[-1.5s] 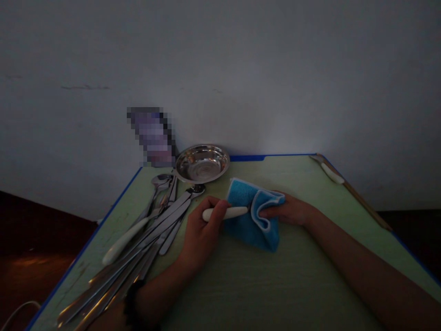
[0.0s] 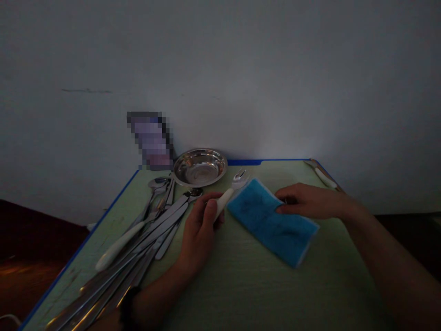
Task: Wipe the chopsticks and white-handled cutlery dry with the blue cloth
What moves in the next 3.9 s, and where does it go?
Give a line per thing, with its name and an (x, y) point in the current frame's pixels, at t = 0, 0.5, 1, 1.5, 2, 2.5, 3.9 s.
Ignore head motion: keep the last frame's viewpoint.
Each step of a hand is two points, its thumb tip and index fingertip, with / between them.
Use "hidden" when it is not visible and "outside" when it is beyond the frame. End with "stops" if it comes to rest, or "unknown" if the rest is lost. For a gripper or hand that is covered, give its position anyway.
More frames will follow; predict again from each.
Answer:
white-handled fork: (227, 196) (227, 196) (228, 198) (238, 206) (237, 210) (232, 206) (233, 218)
blue cloth: (273, 222) (273, 222) (275, 222) (280, 205) (263, 210) (251, 197) (253, 201)
left hand: (216, 201)/(222, 198) (215, 200)/(222, 198) (217, 200)/(224, 199) (229, 209)/(235, 205) (234, 217)/(236, 210) (230, 216)/(229, 205) (240, 220)/(236, 240)
right hand: (278, 210)/(278, 212) (269, 205)/(264, 198) (272, 200)/(270, 195) (273, 178)/(274, 183) (260, 189)/(254, 196) (247, 191)/(250, 188) (253, 191)/(250, 197)

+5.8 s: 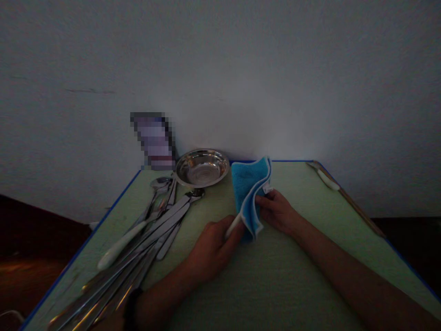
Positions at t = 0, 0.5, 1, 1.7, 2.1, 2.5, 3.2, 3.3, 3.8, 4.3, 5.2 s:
blue cloth: (251, 194) (252, 194) (250, 192) (248, 196) (248, 198) (251, 199) (254, 200) (253, 201) (252, 200) (249, 203) (247, 202)
left hand: (244, 225)/(242, 240) (245, 225)/(239, 242) (241, 221)/(238, 238) (241, 223)/(240, 240) (249, 231)/(245, 238) (247, 227)/(245, 241) (248, 228)/(246, 248) (246, 225)/(246, 245) (249, 235)/(247, 249) (247, 228)/(246, 241) (244, 227)/(249, 236)
right hand: (255, 199)/(253, 194) (257, 188)/(254, 190) (258, 192)/(255, 186) (259, 202)/(257, 198) (259, 200)/(255, 199) (253, 199)/(252, 196) (261, 186)/(260, 195) (258, 188)/(257, 196) (260, 188)/(257, 199) (254, 192)/(250, 198) (252, 200)/(250, 205)

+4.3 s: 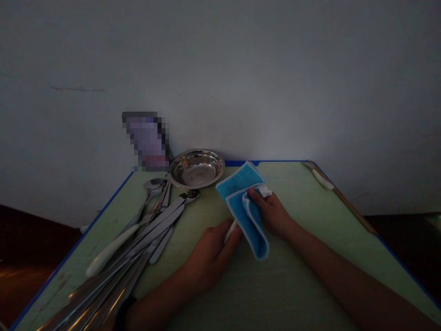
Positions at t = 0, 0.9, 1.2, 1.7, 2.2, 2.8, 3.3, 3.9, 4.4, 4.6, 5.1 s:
white-handled fork: (234, 225) (237, 214) (260, 230) (250, 225) (239, 220) (249, 226) (251, 226) (243, 230) (245, 225) (251, 222) (251, 219)
blue cloth: (245, 204) (243, 203) (260, 215) (259, 242) (257, 247) (270, 244) (270, 242) (259, 248) (267, 244) (276, 237) (284, 230)
left hand: (243, 229)/(242, 243) (239, 228)/(245, 237) (225, 217)/(228, 231) (234, 221)/(230, 237) (222, 207)/(223, 223) (231, 213)/(231, 236) (234, 215)/(233, 236) (234, 218)/(235, 236) (233, 215)/(234, 236) (229, 211)/(228, 234) (227, 210)/(226, 233)
right hand: (250, 192)/(246, 198) (248, 200)/(246, 206) (249, 197)/(244, 202) (239, 231)/(247, 233) (243, 237)/(250, 241) (260, 229)/(264, 236) (260, 229)/(261, 232) (242, 237)/(260, 242) (250, 233)/(268, 237) (265, 227)/(278, 233) (276, 226)/(278, 227)

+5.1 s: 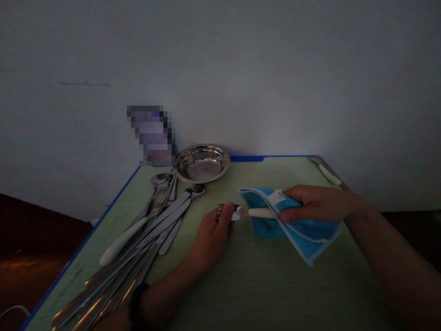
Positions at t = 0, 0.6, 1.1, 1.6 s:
white-handled fork: (257, 212) (261, 219) (246, 175) (250, 141)
blue cloth: (291, 223) (285, 232) (267, 196) (269, 159)
left hand: (233, 204)/(232, 226) (239, 210)/(241, 231) (236, 163)/(238, 179) (239, 125)/(241, 139)
right hand: (283, 220)/(284, 221) (275, 223)/(284, 228) (257, 181)/(256, 190) (262, 152)/(258, 164)

